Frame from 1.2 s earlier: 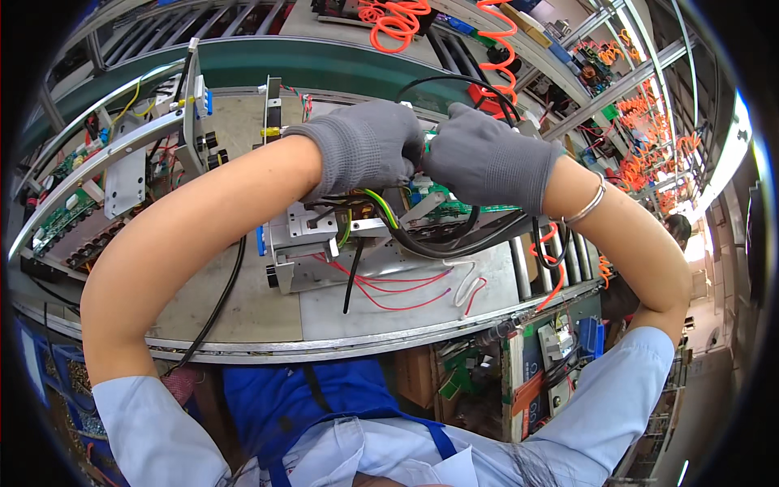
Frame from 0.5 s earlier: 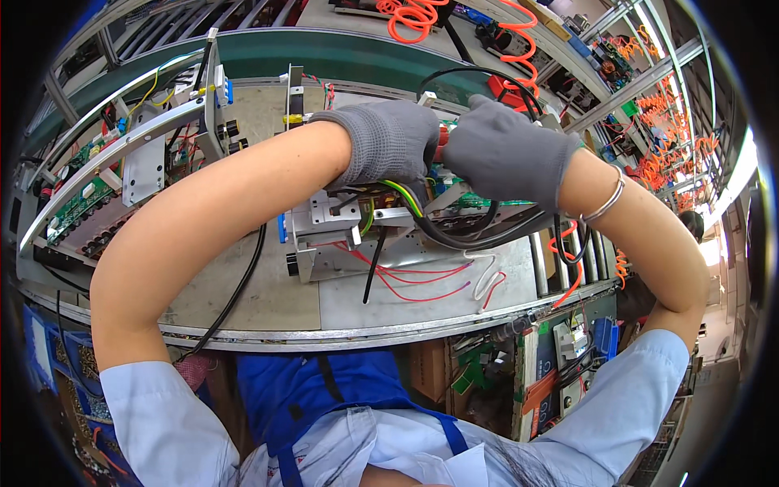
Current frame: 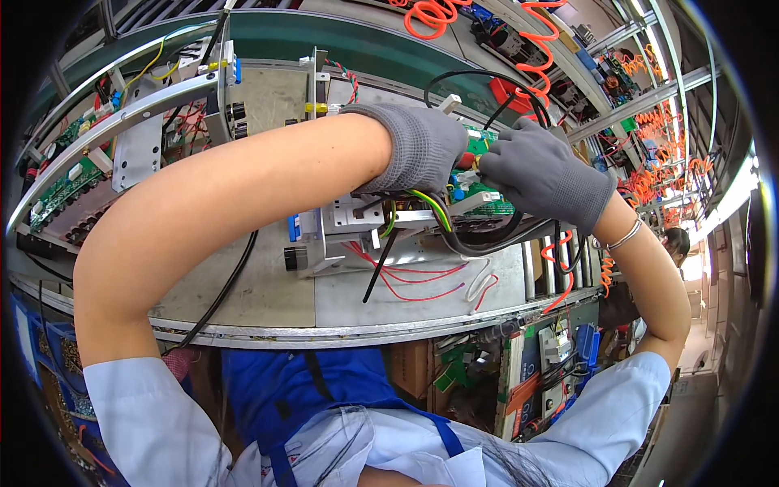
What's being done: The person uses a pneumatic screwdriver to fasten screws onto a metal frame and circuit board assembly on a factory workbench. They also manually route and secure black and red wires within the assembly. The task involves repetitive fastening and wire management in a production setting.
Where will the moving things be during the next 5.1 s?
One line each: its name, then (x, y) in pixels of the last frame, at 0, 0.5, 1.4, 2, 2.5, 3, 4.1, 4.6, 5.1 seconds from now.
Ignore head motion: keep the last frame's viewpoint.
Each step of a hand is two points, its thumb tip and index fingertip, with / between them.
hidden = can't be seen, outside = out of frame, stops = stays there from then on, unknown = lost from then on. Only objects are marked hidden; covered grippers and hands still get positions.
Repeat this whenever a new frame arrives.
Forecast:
bunch of thin red wires: (404, 276) (404, 276) (404, 276) (404, 276) (404, 276) (404, 276) (356, 261) (365, 287) (354, 275)
black sleeved cable: (515, 219) (509, 222) (507, 220) (499, 220) (501, 222) (486, 201) (500, 190) stops
left hand: (434, 213)/(433, 172) (432, 189)/(434, 172) (432, 186)/(434, 177) (427, 190)/(423, 177) (424, 159)/(419, 152) (453, 161)/(449, 146) (353, 263)/(352, 231) (346, 247)/(339, 226) (366, 272)/(365, 263)
right hand: (496, 179)/(501, 176) (498, 180)/(497, 176) (489, 174)/(488, 173) (479, 180)/(472, 177) (476, 173)/(472, 157) (458, 292)/(460, 282) (365, 289)/(370, 248) (337, 257)/(347, 237) (363, 287)/(375, 250)

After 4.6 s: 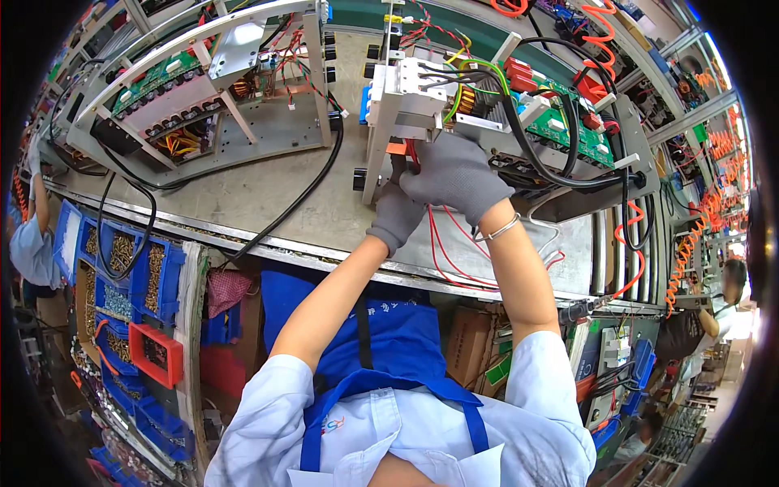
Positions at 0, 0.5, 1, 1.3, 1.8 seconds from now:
bunch of thin red wires: (436, 225) (426, 189) (436, 226) stops
left hand: (422, 194)/(418, 173) (438, 213)/(439, 207) (362, 267)/(356, 262) (219, 317)/(198, 304) (125, 356)/(121, 353)
right hand: (411, 176)/(423, 163) (434, 206)/(450, 170) (406, 260)/(402, 240) (363, 253)/(353, 241) (373, 258)/(364, 245)

